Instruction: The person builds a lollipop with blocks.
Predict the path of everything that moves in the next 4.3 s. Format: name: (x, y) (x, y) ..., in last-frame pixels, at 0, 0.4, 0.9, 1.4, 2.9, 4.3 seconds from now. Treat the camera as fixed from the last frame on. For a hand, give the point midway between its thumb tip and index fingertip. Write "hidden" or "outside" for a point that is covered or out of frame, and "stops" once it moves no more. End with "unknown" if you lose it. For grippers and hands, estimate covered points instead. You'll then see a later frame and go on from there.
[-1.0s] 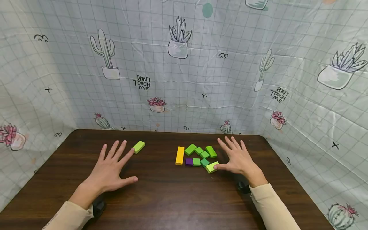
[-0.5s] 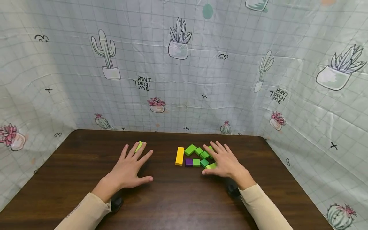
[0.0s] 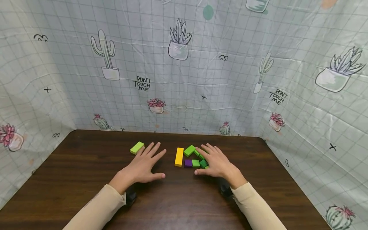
long yellow block: (179, 157) (179, 157) (179, 157) (179, 157) (171, 175) (172, 187)
small purple block: (189, 164) (189, 164) (189, 164) (188, 163) (186, 163) (178, 165)
right hand: (196, 159) (191, 161) (188, 163) (188, 163) (185, 163) (179, 163)

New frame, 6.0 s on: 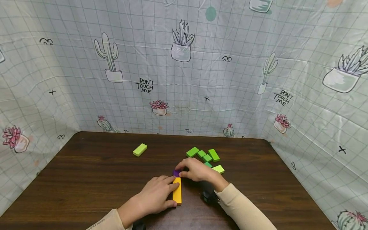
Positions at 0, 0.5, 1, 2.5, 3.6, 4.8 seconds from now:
green rectangular block: (193, 152) (193, 152) (193, 152) (192, 152) (182, 160) (176, 169)

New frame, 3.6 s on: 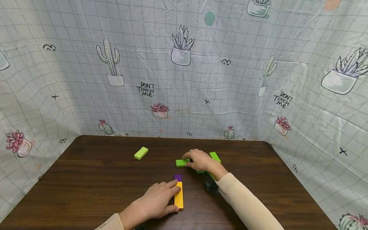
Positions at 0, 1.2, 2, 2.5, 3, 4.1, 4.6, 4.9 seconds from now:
green rectangular block: (183, 163) (177, 172) stops
left hand: (182, 199) (182, 199) (183, 199) (183, 199) (183, 191) stops
right hand: (185, 161) (181, 170) (182, 170) (182, 170) (181, 170) (181, 171) (182, 169) (191, 160)

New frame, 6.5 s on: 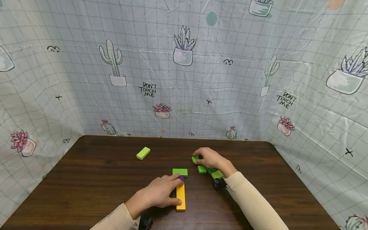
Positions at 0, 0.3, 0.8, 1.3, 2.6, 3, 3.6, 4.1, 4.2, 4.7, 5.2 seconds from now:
small green square block: (195, 159) (187, 161) (179, 164) (177, 165) stops
small green square block: (202, 169) (202, 169) (202, 169) (202, 169) (202, 169) (202, 169) (202, 169) (198, 168) (198, 168) (195, 169) (191, 165)
right hand: (195, 158) (187, 160) (180, 162) (177, 163) (177, 163) (189, 160) (202, 169) (197, 167) (198, 167) (196, 167) (192, 164)

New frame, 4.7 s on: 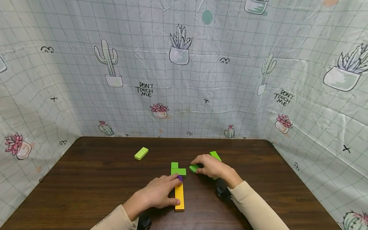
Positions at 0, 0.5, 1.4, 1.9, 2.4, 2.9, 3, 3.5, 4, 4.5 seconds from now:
small green square block: (194, 169) (189, 164) (181, 164) stops
right hand: (194, 167) (190, 163) (183, 163) (182, 164) (183, 162) (199, 156) (202, 156) (212, 158) (215, 158) (214, 155)

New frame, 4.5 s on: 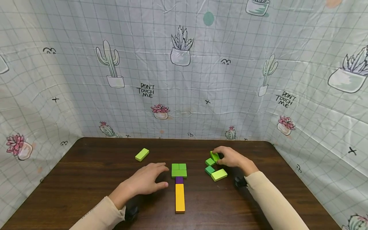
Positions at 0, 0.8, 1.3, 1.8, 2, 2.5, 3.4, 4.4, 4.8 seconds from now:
green rectangular block: (215, 157) (204, 153) (197, 153) (196, 154) (196, 155) (193, 162) (190, 164) stops
light lime rectangular block: (142, 155) (143, 155) (143, 155) (143, 155) (143, 155) (143, 156) (143, 157) (152, 162) (153, 162)
left hand: (170, 176) (151, 160) (149, 156) (148, 157) unknown
right hand: (215, 156) (204, 152) (198, 153) (197, 154) (196, 155) (195, 162) (191, 165) stops

